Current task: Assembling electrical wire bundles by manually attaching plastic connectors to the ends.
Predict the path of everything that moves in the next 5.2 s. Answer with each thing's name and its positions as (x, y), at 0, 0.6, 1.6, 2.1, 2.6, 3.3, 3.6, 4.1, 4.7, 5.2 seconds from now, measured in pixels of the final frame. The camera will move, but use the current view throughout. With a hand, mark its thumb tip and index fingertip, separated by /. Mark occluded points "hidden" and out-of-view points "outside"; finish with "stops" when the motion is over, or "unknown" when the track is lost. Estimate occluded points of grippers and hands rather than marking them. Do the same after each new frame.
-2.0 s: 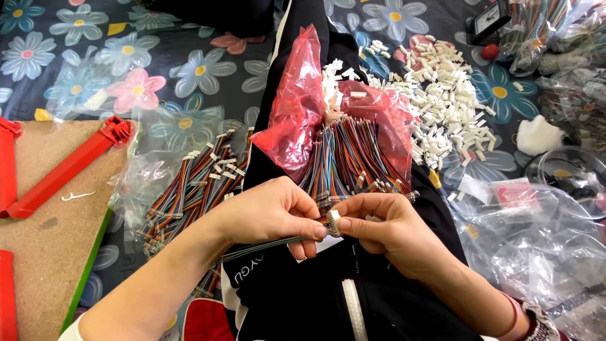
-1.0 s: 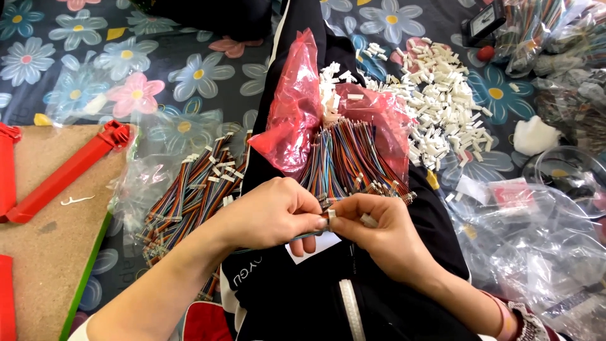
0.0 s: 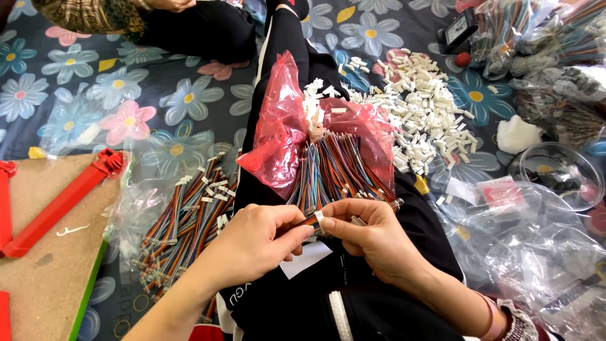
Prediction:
multicolored wire bundle: (303, 224) (263, 203) hidden hidden hidden hidden hidden hidden hidden hidden
small white plastic connector: (320, 221) (274, 199) hidden hidden hidden hidden hidden hidden hidden hidden
multicolored wire bundle: hidden hidden hidden hidden hidden hidden hidden hidden (344, 178) (325, 180)
left hand: (312, 231)/(305, 244) (266, 216)/(273, 213) (301, 183)/(311, 212) (307, 197)/(317, 229) (309, 196)/(320, 229) (365, 232)/(380, 236) (362, 206)/(371, 205) (382, 228)/(372, 197) (362, 205)/(376, 198) (362, 214)/(367, 207)

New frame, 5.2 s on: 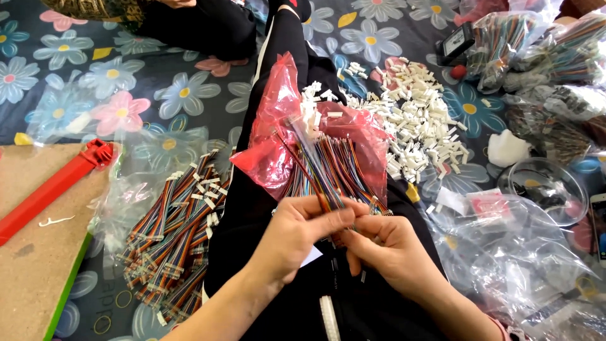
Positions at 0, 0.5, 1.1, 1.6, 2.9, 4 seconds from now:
multicolored wire bundle: (319, 180) (313, 192) (297, 194) (303, 248) (300, 254) (313, 231)
left hand: (354, 215)/(360, 208) (322, 183)/(336, 187) (279, 149)/(295, 144) (350, 215)/(340, 230) (343, 208)/(318, 234) (318, 240)/(328, 247)
right hand: (341, 234)/(352, 268) (336, 235)/(346, 262) (323, 249)/(315, 261) (346, 181)/(328, 194) (343, 186)/(329, 190) (335, 220)/(323, 207)

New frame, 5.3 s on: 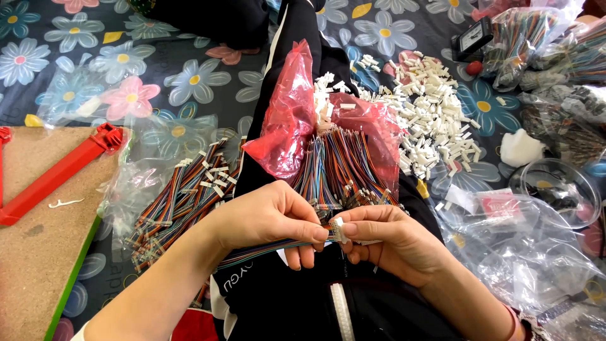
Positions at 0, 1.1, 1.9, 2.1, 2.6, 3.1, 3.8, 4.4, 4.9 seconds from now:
small white plastic connector: (339, 228) (337, 230) (337, 234) (336, 232) (334, 237) stops
left hand: (327, 239)/(320, 252) (323, 240)/(313, 250) (323, 245)/(315, 256) (323, 245)/(315, 256) (319, 247)/(313, 258) (316, 251)/(313, 261) (320, 248)/(313, 257) stops
right hand: (346, 230)/(335, 227) (342, 232)/(333, 227) (342, 235)/(333, 231) (341, 234)/(332, 228) (340, 240)/(330, 234) (340, 245)/(330, 239) (337, 239)/(329, 234) (332, 237)/(329, 238) (337, 237)/(334, 238)

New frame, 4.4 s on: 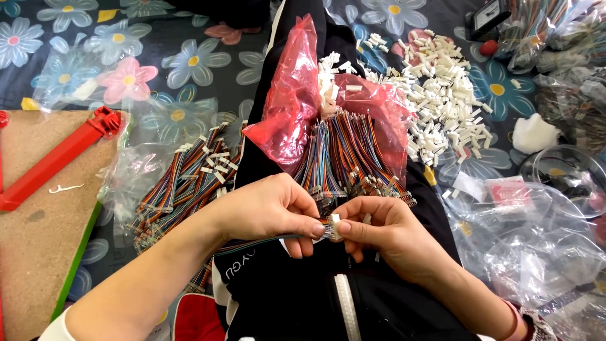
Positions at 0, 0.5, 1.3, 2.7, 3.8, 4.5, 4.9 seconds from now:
multicolored wire bundle: (271, 240) (282, 240) (316, 230) (317, 217) hidden hidden hidden
multicolored wire bundle: hidden hidden hidden hidden (390, 152) (343, 143) (328, 158)
left hand: (324, 232)/(317, 241) (327, 234)/(318, 246) (326, 234)/(319, 245) (321, 227)/(314, 242) (308, 193)/(316, 191) (365, 206)/(381, 190) (362, 199)/(370, 189)
right hand: (337, 225)/(333, 226) (342, 225)/(339, 227) (338, 224)/(334, 223) (334, 215)/(334, 211) (442, 165)/(442, 173) (359, 206)/(356, 236) (348, 211)/(348, 240)

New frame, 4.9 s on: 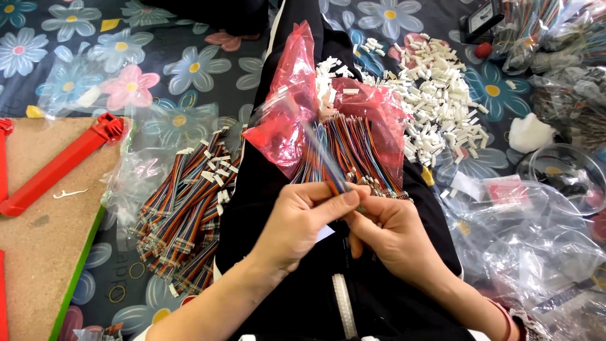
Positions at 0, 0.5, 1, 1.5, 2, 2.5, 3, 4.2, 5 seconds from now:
multicolored wire bundle: (324, 159) (303, 167) (303, 166) (302, 231) (298, 246) (301, 226) (296, 228) (285, 237) (272, 237)
left hand: (357, 198)/(365, 188) (314, 164)/(327, 159) (280, 117)/(298, 110) (347, 200)/(353, 203) (355, 193)/(349, 210) (342, 197)/(348, 195) (336, 195)/(346, 193) (327, 222)/(338, 225) (319, 234)/(316, 243)
right hand: (344, 210)/(345, 238) (340, 219)/(332, 230) (331, 224)/(315, 231) (360, 159)/(331, 175) (354, 165)/(344, 172) (350, 167)/(358, 199) (351, 166)/(355, 206) (340, 222)/(338, 215) (342, 223)/(332, 219)

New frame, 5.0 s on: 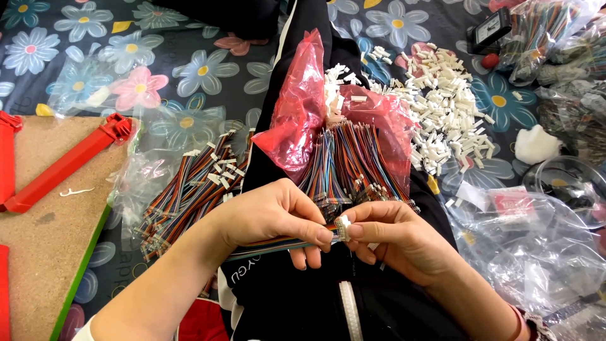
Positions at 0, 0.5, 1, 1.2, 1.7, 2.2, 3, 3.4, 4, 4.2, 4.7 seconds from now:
multicolored wire bundle: (282, 243) (281, 240) (282, 240) (281, 240) (284, 241) (286, 239) (327, 220) (318, 236) (326, 217) (327, 216) (322, 216)
small white plastic connector: (345, 226) (343, 223) (342, 225) (343, 226) (346, 227) (343, 221) (345, 216) (336, 227) (345, 213) stops
left hand: (329, 242)/(326, 250) (330, 237)/(324, 244) (329, 242)/(331, 241) (330, 244)/(334, 242) (332, 243)/(333, 246) (328, 236)/(334, 240) (334, 230)/(339, 242) (327, 233)/(319, 252) (328, 223)/(324, 237) (329, 226)/(325, 239) (325, 229)/(316, 241)
right hand: (351, 231)/(340, 226) (348, 227)/(340, 224) (345, 226)/(340, 226) (348, 229)/(343, 227) (350, 228)/(345, 227) (342, 227)/(340, 221) (347, 221)/(345, 214) (335, 232)/(335, 228) (345, 214)/(343, 209) stops

